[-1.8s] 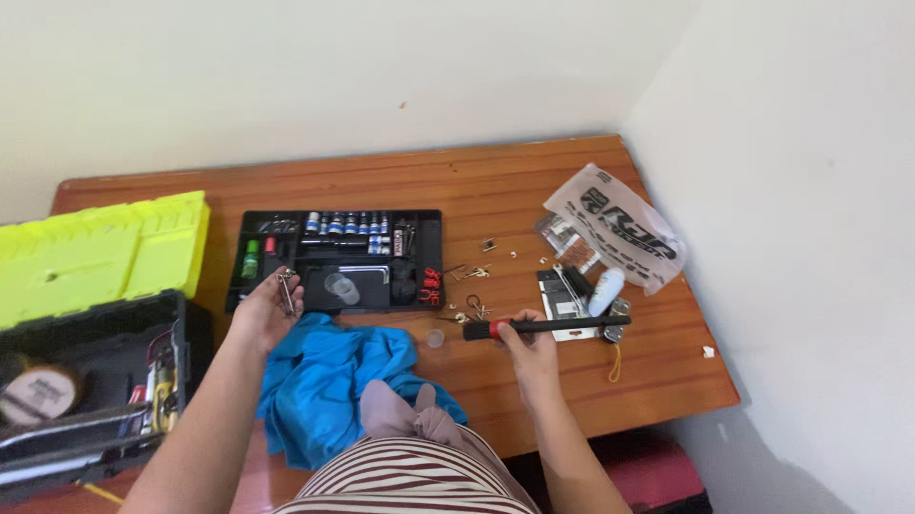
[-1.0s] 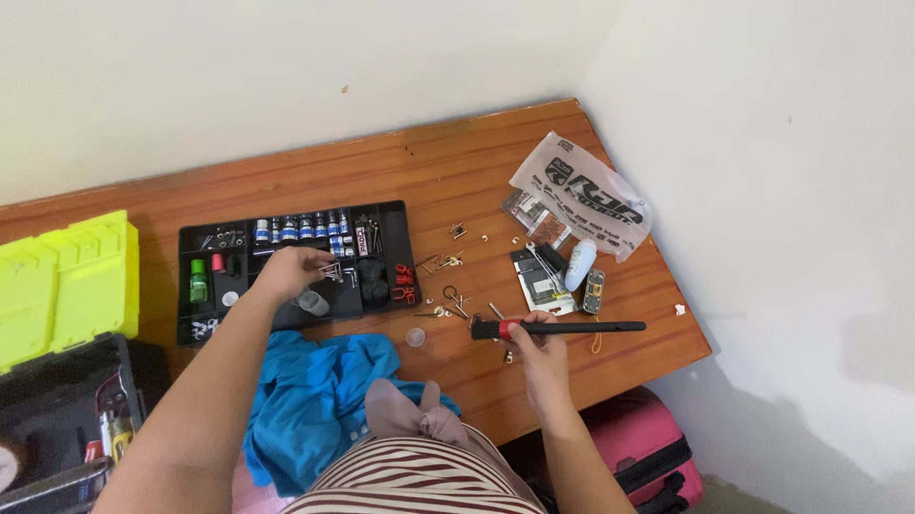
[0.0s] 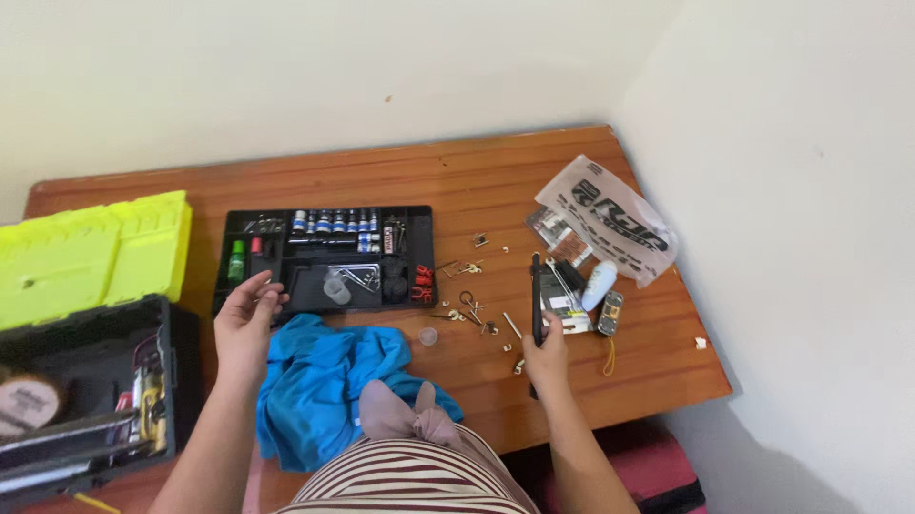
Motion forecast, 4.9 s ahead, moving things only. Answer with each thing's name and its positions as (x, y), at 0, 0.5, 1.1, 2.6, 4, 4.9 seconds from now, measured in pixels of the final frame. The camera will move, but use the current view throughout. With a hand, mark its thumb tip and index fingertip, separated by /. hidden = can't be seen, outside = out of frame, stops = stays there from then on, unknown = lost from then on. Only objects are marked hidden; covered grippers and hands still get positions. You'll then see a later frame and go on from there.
black brush with red collar: (536, 317) (486, 293) (485, 278) (453, 317) (455, 318) (484, 304)
small silver screw: hidden hidden hidden hidden (358, 298) (381, 311)
left hand: (273, 295)/(269, 275) (229, 345)/(223, 325) (246, 353)/(240, 330) (352, 328)/(357, 319) (344, 308)/(356, 305) (371, 329)/(372, 320)
right hand: (526, 333)/(542, 310) (474, 322)/(477, 317) (460, 311)/(468, 307) (405, 327)/(423, 313) (406, 305)/(425, 300) (433, 307)/(448, 302)

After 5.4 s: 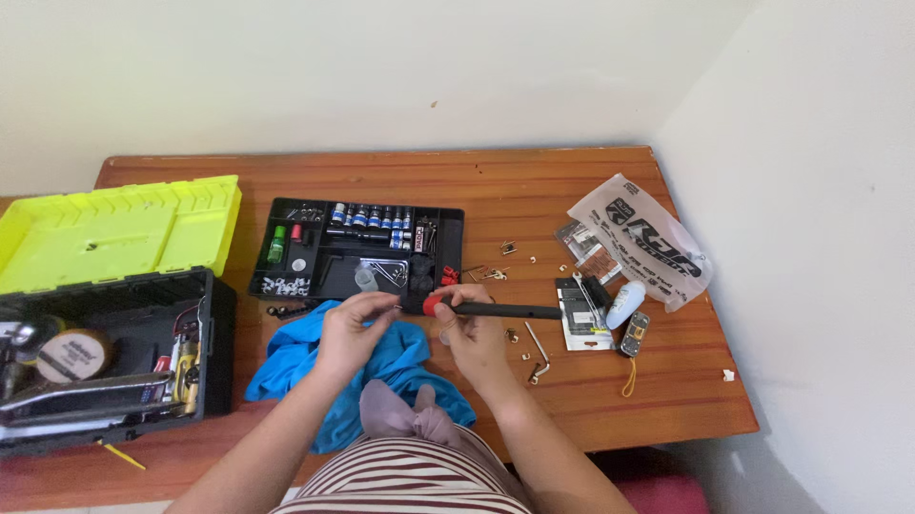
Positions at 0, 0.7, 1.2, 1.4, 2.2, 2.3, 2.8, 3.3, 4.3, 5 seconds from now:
black brush with red collar: (483, 310) (616, 344) (651, 384) (659, 400) (672, 425) (672, 423) (578, 319) (486, 288) (476, 247) (456, 260)
small silver screw: (399, 306) (414, 232) hidden hidden hidden hidden hidden hidden hidden hidden
small silver screw: hidden hidden hidden hidden hidden hidden (464, 302) (383, 286) (394, 259) hidden
left hand: (395, 312)/(395, 299) (416, 234)/(412, 225) (423, 232)/(424, 222) (424, 225)/(424, 220) (470, 275)/(471, 264) (478, 281)/(476, 270) (457, 292)/(462, 289) (379, 295)/(384, 286) (378, 254)/(384, 254) (369, 263)/(374, 260)
right hand: (441, 310)/(453, 308) (578, 326)/(593, 330) (611, 358)/(624, 362) (621, 373)/(634, 378) (637, 393)/(649, 394) (637, 392)/(648, 393) (530, 318)/(551, 307) (438, 296)/(455, 280) (432, 255)/(448, 241) (414, 265)/(433, 251)

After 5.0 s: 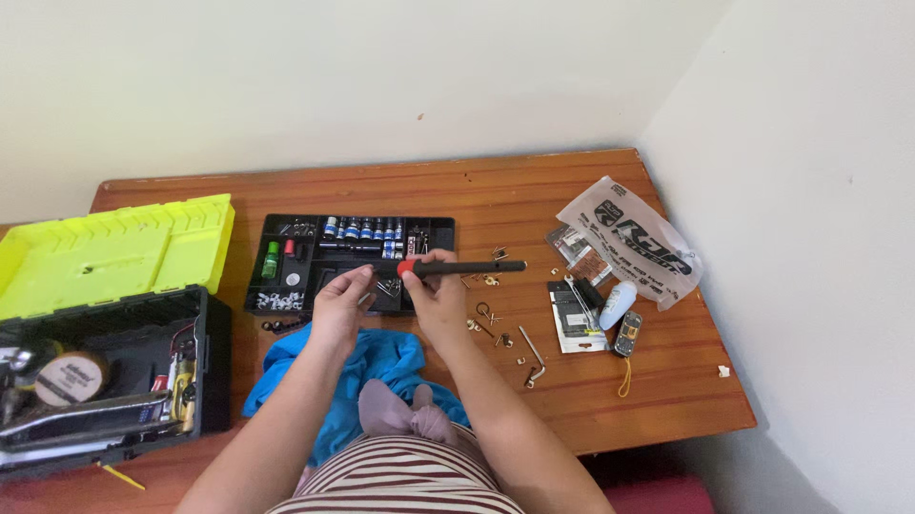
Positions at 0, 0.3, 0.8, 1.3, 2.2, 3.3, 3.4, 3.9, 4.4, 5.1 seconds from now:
black brush with red collar: (449, 267) (455, 272) (455, 277) (472, 284) (476, 292) (562, 300) (576, 301) (625, 306) (641, 304) (674, 331)
small silver screw: hidden hidden hidden (379, 280) (384, 281) (393, 244) (404, 240) hidden hidden hidden
left hand: (364, 273)/(370, 271) (369, 275)/(377, 274) (362, 273)/(373, 267) (370, 272)/(370, 277) (370, 276)/(373, 278) (398, 255)/(394, 240) (402, 251)/(397, 239) (411, 236)/(407, 231) (458, 249)/(457, 242) (478, 253)/(472, 246)
right hand: (409, 274)/(426, 259) (409, 278)/(428, 265) (407, 282)/(426, 267) (422, 288)/(441, 273) (428, 297)/(444, 280) (514, 295)/(532, 287) (527, 295)/(547, 288) (574, 293)/(598, 286) (588, 292)/(610, 285) (629, 315)/(649, 308)

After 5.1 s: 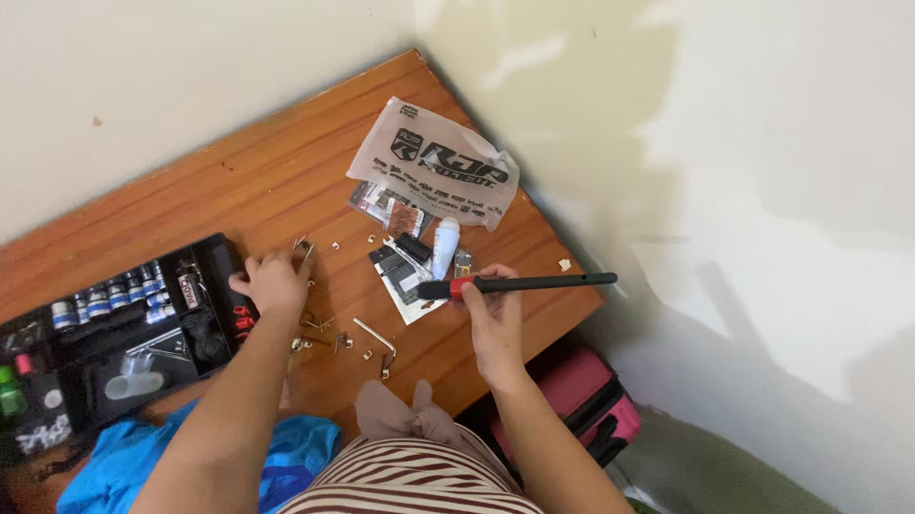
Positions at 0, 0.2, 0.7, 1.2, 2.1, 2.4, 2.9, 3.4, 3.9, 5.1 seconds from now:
black brush with red collar: (516, 284) (514, 282) (420, 295) (298, 348) (283, 341) (260, 338) (255, 362) (349, 324) (384, 322) (265, 258)
small silver screw: (307, 253) (321, 269) (270, 313) (244, 329) (193, 360) (168, 353) (175, 363) (193, 328) (216, 279) hidden
left hand: (309, 264)/(300, 258) (322, 280)/(312, 279) (258, 332)/(260, 318) (204, 391)/(204, 372) (169, 371)/(183, 359) (146, 361)/(163, 364) (148, 353)/(162, 367) (178, 322)/(190, 336) (212, 290)/(209, 285) (204, 309)/(199, 303)
right hand: (468, 287)/(485, 270) (469, 279)/(484, 266) (363, 308)/(389, 285) (221, 382)/(225, 353) (203, 363)/(214, 339) (185, 364)/(196, 338) (176, 378)/(185, 350) (273, 341)/(288, 317) (310, 332)/(328, 309) (273, 313)/(282, 278)

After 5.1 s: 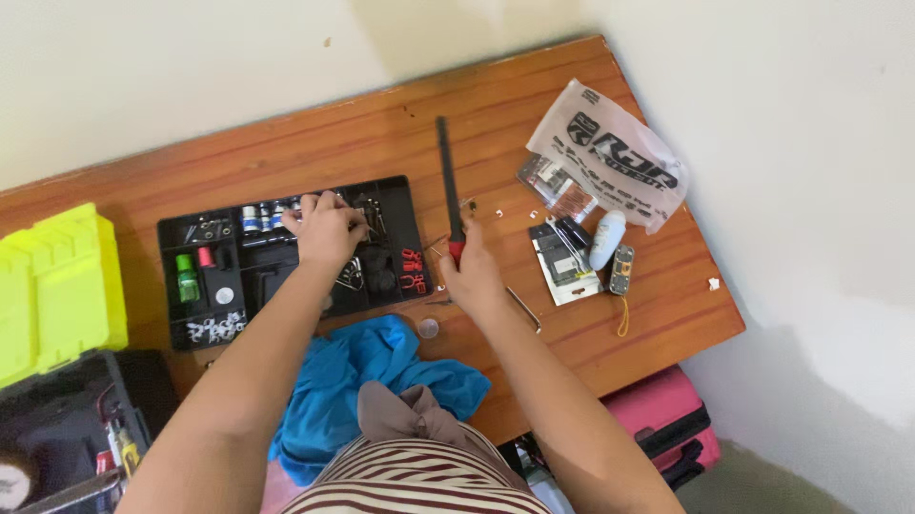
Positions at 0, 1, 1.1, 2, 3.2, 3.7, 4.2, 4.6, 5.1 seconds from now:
black brush with red collar: (452, 200) (214, 224) (221, 226) (336, 214) (623, 284) (639, 264) (582, 330) (540, 317) (517, 322)
small silver screw: hidden hidden hidden hidden hidden (500, 268) (444, 317) (399, 317) (363, 305)
left hand: (365, 234)/(362, 227) (177, 268)/(171, 261) (179, 270)/(173, 265) (221, 263)/(208, 251) (460, 273)/(456, 266) (494, 275)/(489, 268) (439, 326)/(428, 302) (385, 330)/(371, 311) (350, 308)/(359, 303)
right hand: (447, 253)/(461, 222) (239, 291)/(227, 263) (251, 290)/(236, 264) (349, 265)/(339, 238) (599, 324)/(607, 303) (610, 301)/(618, 278) (495, 330)/(520, 307) (450, 327)/(472, 303) (435, 336)/(452, 310)

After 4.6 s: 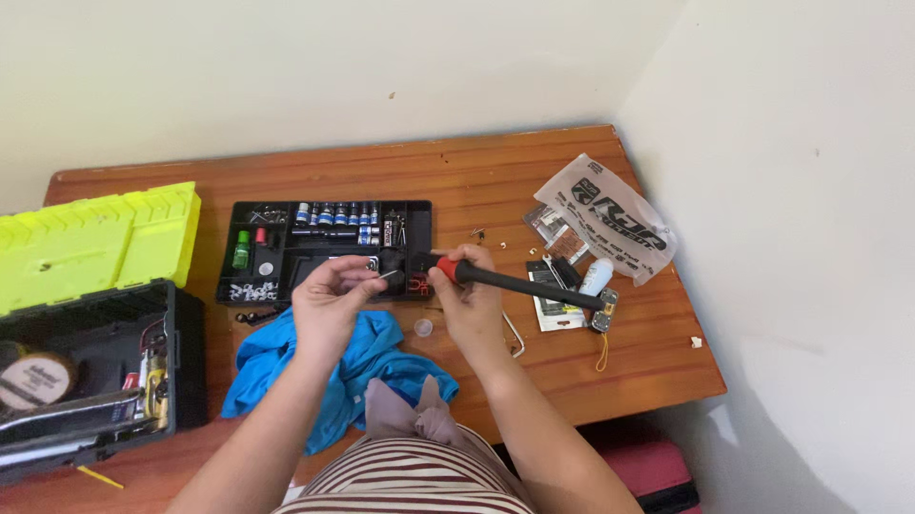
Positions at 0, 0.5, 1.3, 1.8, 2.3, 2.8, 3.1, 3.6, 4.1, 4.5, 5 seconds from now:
black brush with red collar: (503, 281) (484, 284) (518, 278) (462, 298) (473, 289) (476, 282) (474, 271) (494, 257) (515, 267) (546, 267) (559, 291)
small silver screw: (389, 274) (363, 267) (377, 281) (372, 294) (379, 298) (389, 300) (331, 259) (251, 203) hidden hidden hidden
left hand: (376, 282)/(367, 262) (352, 266)/(361, 265) (367, 282)/(366, 267) (367, 305)/(363, 286) (368, 307)/(365, 290) (382, 301)/(381, 285) (334, 266)/(332, 259) (244, 208)/(239, 202) (253, 209)/(248, 203) (297, 191)/(286, 172) (413, 279)/(420, 258)
right hand: (426, 276)/(447, 258) (412, 281)/(431, 263) (446, 269)/(466, 252) (401, 296)/(418, 276) (410, 296)/(425, 279) (425, 292)/(436, 282) (424, 272)/(434, 267) (463, 287)/(483, 283) (496, 294)/(515, 290) (514, 289)/(540, 286) (535, 303)/(543, 299)

